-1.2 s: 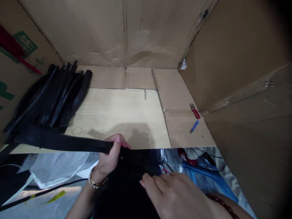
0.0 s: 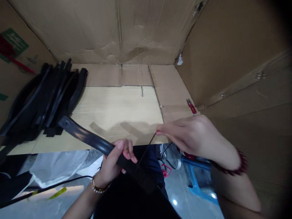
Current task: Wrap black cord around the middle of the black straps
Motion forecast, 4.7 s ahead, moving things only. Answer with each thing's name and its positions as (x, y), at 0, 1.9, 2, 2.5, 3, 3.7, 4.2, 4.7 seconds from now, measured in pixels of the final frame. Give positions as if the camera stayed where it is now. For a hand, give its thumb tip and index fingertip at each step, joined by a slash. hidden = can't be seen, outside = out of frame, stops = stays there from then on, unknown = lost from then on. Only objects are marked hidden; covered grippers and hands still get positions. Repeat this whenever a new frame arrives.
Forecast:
curved black strap: (130, 167) (128, 160) (128, 160) (138, 132) (139, 132) (132, 135) (134, 140) (143, 168)
black cord: (145, 152) (128, 158) (128, 159) (139, 135) (139, 135) (133, 141) (137, 145) (138, 172)
left hand: (123, 141)/(129, 161) (116, 123)/(115, 144) (115, 122)/(116, 142) (133, 147)/(134, 134) (136, 147)/(142, 143) (130, 143)/(135, 147) (130, 151)/(132, 156) (133, 174)/(131, 190)
right hand: (162, 132)/(160, 136) (155, 177)/(125, 179) (139, 188)/(123, 183) (132, 146)/(129, 149) (133, 145)/(128, 146) (141, 151)/(138, 142) (151, 151)/(148, 157) (147, 157)/(146, 162)

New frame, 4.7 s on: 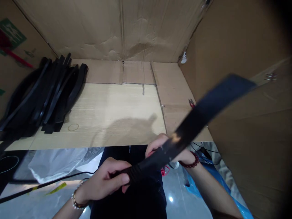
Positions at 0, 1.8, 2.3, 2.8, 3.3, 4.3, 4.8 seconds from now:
curved black strap: (141, 170) (121, 155) (134, 155) (122, 146) (131, 140) (136, 132) (139, 133)
black cord: (136, 173) (137, 165) (138, 154) (138, 143) (139, 137) (141, 132) (143, 134)
left hand: (131, 176)/(128, 191) (111, 166)/(116, 153) (123, 161)/(131, 150) (108, 154)/(115, 141) (120, 148)/(125, 135) (129, 139)/(132, 129) (130, 141)/(133, 131)
right hand: (145, 159)/(145, 163) (177, 191)/(187, 198) (165, 145)/(161, 150) (176, 142)/(179, 151) (153, 152)/(153, 160) (155, 144)/(149, 144) (155, 141)/(152, 141)

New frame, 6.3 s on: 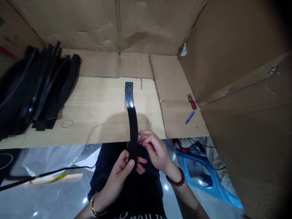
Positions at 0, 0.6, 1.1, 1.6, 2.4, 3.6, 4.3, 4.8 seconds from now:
curved black strap: (134, 140) (129, 142) (129, 142) (123, 145) (124, 149) (121, 151) (124, 150) (125, 150)
black cord: (135, 147) (130, 151) (130, 149) (126, 151) (126, 156) (125, 161) stops
left hand: (134, 157)/(134, 160) (129, 159)/(134, 157) (126, 146)/(133, 149) (118, 147)/(132, 155) (120, 152)/(130, 159) (118, 159)/(125, 159) (125, 162)/(128, 156) (125, 162)/(128, 160)
right hand: (146, 142)/(145, 148) (126, 149)/(127, 149) (130, 148)/(127, 152) (131, 150)/(129, 150) (129, 156)/(129, 158) (127, 159)/(127, 162) (128, 163)/(128, 158) (127, 163)/(128, 160)

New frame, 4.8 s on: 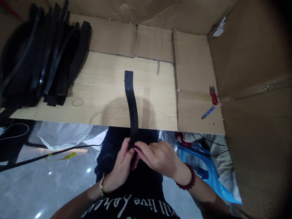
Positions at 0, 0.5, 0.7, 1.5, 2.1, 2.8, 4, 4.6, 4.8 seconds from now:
curved black strap: (134, 136) (135, 136) (136, 136) (137, 137) (139, 136) (141, 139) (134, 139) stops
black cord: (134, 144) (136, 145) (136, 146) (136, 145) (137, 144) (139, 148) (136, 147) (139, 145) (139, 144)
left hand: (134, 147)/(136, 146) (136, 147)/(138, 145) (134, 149)/(139, 145) (137, 147)/(140, 144) (138, 146)/(139, 149) (135, 150)/(144, 147) (132, 143)/(138, 152) (130, 141)/(141, 145) (132, 141)/(141, 144)
right hand: (138, 149)/(138, 146) (137, 148)/(137, 145) (138, 150)/(138, 148) (139, 147)/(141, 146) (138, 145)/(141, 148) (142, 151)/(142, 150) (144, 151)/(140, 151) (146, 146)/(145, 149) (146, 145)/(145, 147)

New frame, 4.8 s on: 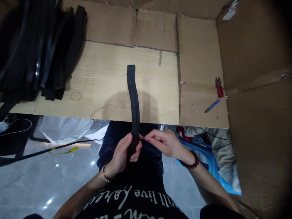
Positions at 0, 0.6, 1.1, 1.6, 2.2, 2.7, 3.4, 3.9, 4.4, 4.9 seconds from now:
curved black strap: (135, 132) (136, 133) (137, 134) (139, 133) (139, 134) (139, 134) (135, 132) (138, 133) (146, 142) (160, 157)
black cord: (139, 138) (137, 141) (138, 141) (139, 141) (138, 142) (138, 142) (140, 140) (142, 143) (145, 147) (154, 155)
left hand: (132, 134)/(141, 138) (132, 135)/(140, 144) (135, 137)/(141, 143) (137, 143)/(142, 134) (139, 142)/(142, 142) (139, 142)/(141, 142) (135, 137)/(140, 140) (134, 138)/(142, 142) (140, 148)/(144, 152) (150, 159)/(147, 161)
right hand: (146, 139)/(146, 141) (141, 144)/(139, 140) (141, 144)/(140, 142) (142, 145)/(140, 140) (142, 145)/(139, 141) (142, 146)/(139, 141) (148, 143)/(144, 141) (150, 148)/(147, 147) (150, 150)/(149, 152) (155, 153)/(158, 154)

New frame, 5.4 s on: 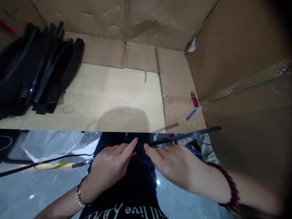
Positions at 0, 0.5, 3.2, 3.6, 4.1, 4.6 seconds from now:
curved black strap: (144, 146) (149, 165) (114, 89) (136, 105) (136, 107) (132, 107)
black cord: (142, 147) (151, 162) (123, 111) (139, 116) (136, 109) (131, 111)
left hand: (130, 151)/(136, 142) (134, 164)/(146, 161) (108, 99)/(112, 87) (128, 110)/(135, 103) (130, 113)/(133, 106) (129, 111)/(130, 105)
right hand: (158, 151)/(148, 149) (160, 158)/(165, 163) (163, 170)/(156, 171) (154, 127)/(155, 119) (140, 111)/(136, 113) (135, 116)/(133, 114)

